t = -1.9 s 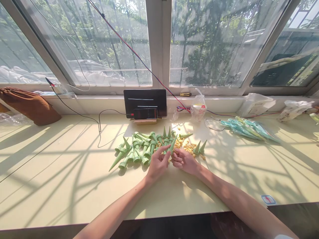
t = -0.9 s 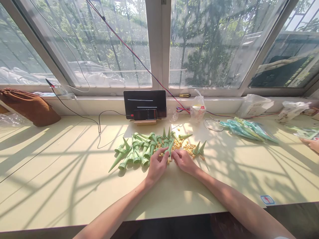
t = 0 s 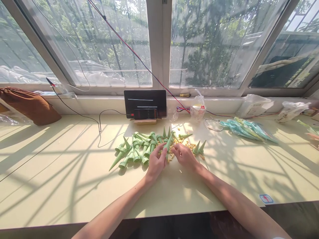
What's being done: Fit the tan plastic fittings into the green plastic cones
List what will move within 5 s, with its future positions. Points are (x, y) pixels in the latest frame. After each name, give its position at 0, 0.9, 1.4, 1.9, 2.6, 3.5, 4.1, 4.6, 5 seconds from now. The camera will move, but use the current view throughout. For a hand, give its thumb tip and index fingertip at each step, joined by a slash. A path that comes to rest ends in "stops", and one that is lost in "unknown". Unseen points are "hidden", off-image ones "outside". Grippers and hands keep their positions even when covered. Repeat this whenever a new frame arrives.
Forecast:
green plastic cone: (169, 142) (172, 145) (174, 145) (173, 145) (172, 144) (174, 147) (173, 145) stops
left hand: (168, 148)/(168, 144) (170, 152)/(172, 146) (172, 153)/(173, 145) (172, 153)/(172, 145) (172, 152)/(170, 145) (173, 154)/(174, 146) (173, 153)/(172, 147) stops
right hand: (172, 149)/(173, 153) (174, 147)/(177, 157) (175, 147)/(179, 155) (174, 147)/(176, 156) (175, 151)/(178, 158) stops

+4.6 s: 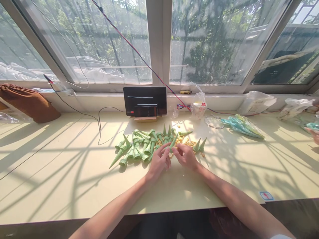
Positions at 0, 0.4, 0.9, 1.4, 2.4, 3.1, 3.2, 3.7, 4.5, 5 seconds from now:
green plastic cone: (173, 142) (174, 142) (174, 144) (174, 143) (177, 143) (175, 142) (174, 142) (165, 149) stops
left hand: (171, 148)/(172, 143) (173, 149)/(173, 143) (174, 151)/(173, 143) (174, 151)/(173, 145) (174, 150)/(179, 154) (172, 148)/(176, 149) (171, 148)/(174, 147) (162, 142)/(160, 142) (166, 145)/(162, 145) (166, 145)/(163, 144)
right hand: (173, 148)/(179, 155) (175, 146)/(180, 154) (176, 145)/(180, 153) (176, 146)/(180, 155) (174, 150)/(180, 155) (173, 149)/(178, 153) (174, 149)/(178, 153) (176, 145)/(176, 144) (174, 149)/(172, 150) (174, 149)/(175, 151)

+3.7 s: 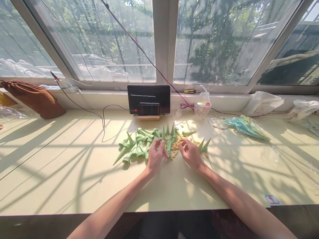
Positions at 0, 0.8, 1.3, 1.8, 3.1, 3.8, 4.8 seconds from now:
green plastic cone: (169, 146) (169, 146) (169, 146) (167, 152) (174, 159) stops
left hand: (166, 141)/(164, 140) (170, 144)/(165, 143) (169, 144)/(167, 143) (176, 151)/(172, 152) (173, 149)/(174, 147) (172, 148)/(173, 151) (173, 149)/(173, 152)
right hand: (179, 144)/(179, 143) (177, 148)/(175, 149) (177, 148)/(178, 150) (179, 145)/(178, 147) (179, 143)/(178, 145) (177, 146)/(175, 147) (177, 145)/(177, 151)

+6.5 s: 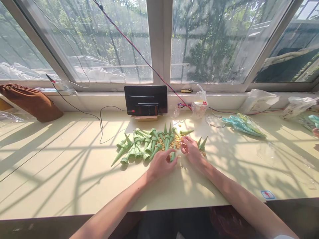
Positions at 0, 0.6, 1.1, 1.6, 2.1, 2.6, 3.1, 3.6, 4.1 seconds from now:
green plastic cone: (172, 156) (168, 147) (168, 145) (165, 139) (164, 137) (164, 138) (166, 139) stops
left hand: (176, 158)/(176, 153) (169, 144)/(168, 142) (168, 144)/(168, 141) (168, 143)/(168, 144) (169, 143)/(165, 144) (170, 145)/(169, 145) (171, 145)/(171, 144) stops
right hand: (182, 137)/(183, 142) (182, 137)/(183, 141) (182, 137)/(182, 142) (181, 137)/(182, 142) (180, 139)/(181, 142) (180, 139)/(180, 141) (178, 141)/(178, 142) (176, 144)/(176, 144) (176, 145)/(175, 144)

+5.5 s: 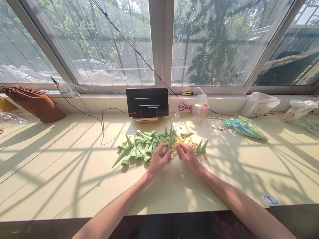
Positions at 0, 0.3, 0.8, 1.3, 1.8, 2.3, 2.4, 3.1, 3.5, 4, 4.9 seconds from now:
right hand: (177, 146)/(180, 154) (175, 147)/(179, 154) (176, 147)/(176, 148) (178, 145)/(181, 155) (176, 148)/(175, 148) (176, 147)/(178, 154) (176, 147)/(176, 150) (176, 146)/(179, 154) (176, 148)/(176, 150) (176, 147)/(178, 153) (176, 149)/(175, 150)

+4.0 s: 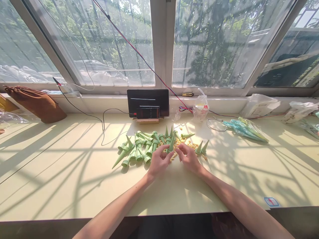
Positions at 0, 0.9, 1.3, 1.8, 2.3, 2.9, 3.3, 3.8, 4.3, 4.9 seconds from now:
green plastic cone: (172, 143) (169, 145) (168, 145) (170, 145) (169, 144) (170, 145) (171, 146) (172, 147) (169, 145) (178, 155)
left hand: (175, 152)/(172, 148) (175, 152)/(171, 150) (174, 151)/(172, 151) (175, 153)/(173, 152) (174, 151)/(172, 151) (175, 152)/(174, 150) (175, 152)/(175, 149) (175, 152)/(175, 149) (175, 152)/(173, 148) (181, 162)/(179, 157)

